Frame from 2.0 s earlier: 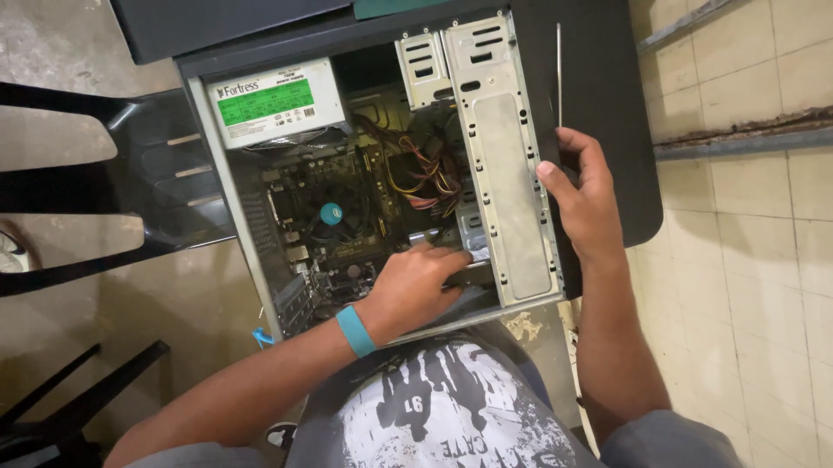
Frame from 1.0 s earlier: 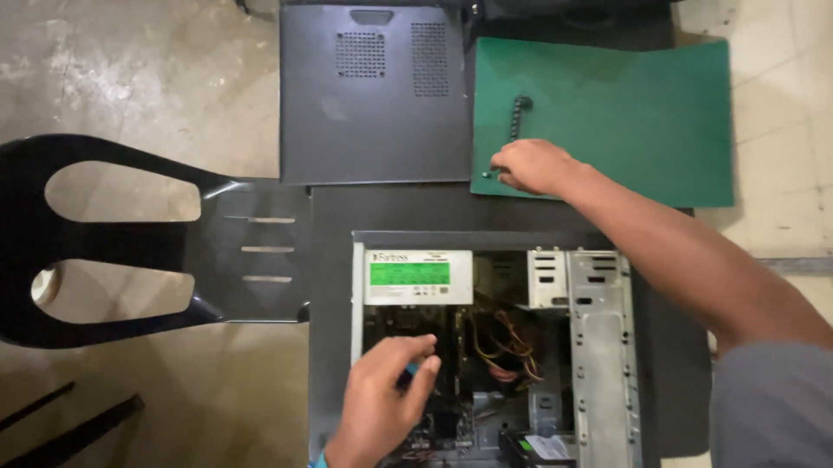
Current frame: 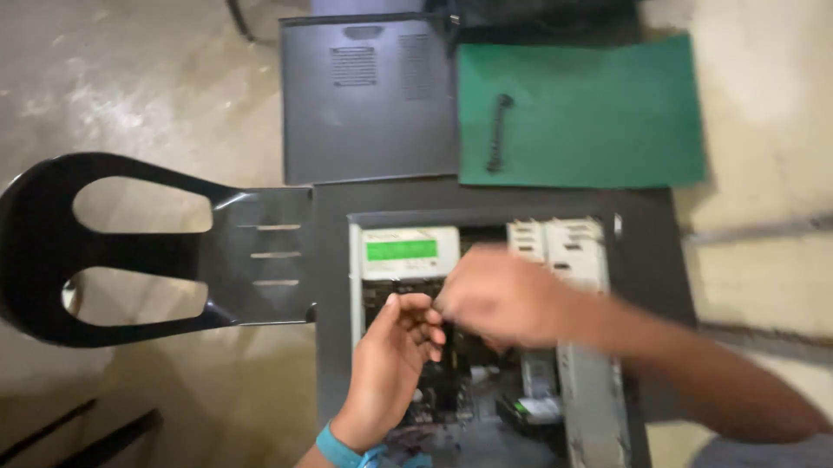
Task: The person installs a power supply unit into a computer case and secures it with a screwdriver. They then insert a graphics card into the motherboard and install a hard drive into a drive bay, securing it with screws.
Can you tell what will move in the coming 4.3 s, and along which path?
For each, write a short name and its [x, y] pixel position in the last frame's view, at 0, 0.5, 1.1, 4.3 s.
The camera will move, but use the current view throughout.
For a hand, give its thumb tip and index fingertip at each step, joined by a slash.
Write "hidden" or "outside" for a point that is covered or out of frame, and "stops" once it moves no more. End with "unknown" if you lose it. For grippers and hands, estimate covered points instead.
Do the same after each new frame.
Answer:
long screwdriver with red and black handle: [618, 234] [618, 234] [618, 234] outside
small metal screw: [482, 285] [490, 378] [506, 391] hidden
left hand: [391, 299]/[428, 303] [500, 387]/[477, 422] [528, 416]/[530, 431] [530, 441]/[528, 413]
right hand: [452, 312]/[441, 317] [517, 411]/[514, 394] [537, 451]/[535, 414] outside

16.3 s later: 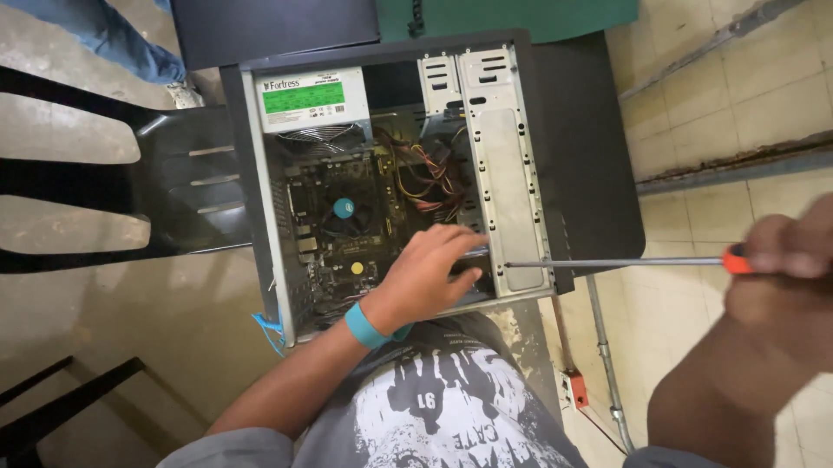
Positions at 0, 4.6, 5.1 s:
left hand: [479, 274]/[485, 239] [346, 229]/[346, 233] [343, 229]/[339, 236]

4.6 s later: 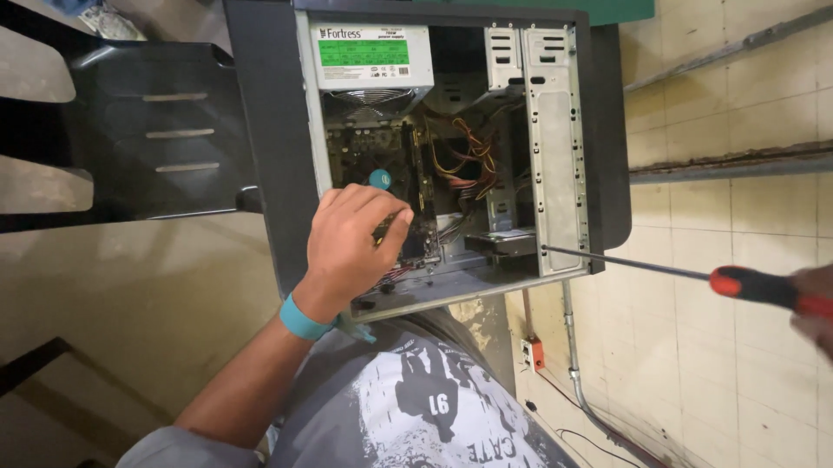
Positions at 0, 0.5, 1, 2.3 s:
long screwdriver with red and black handle: hidden hidden [683, 297] [713, 133]

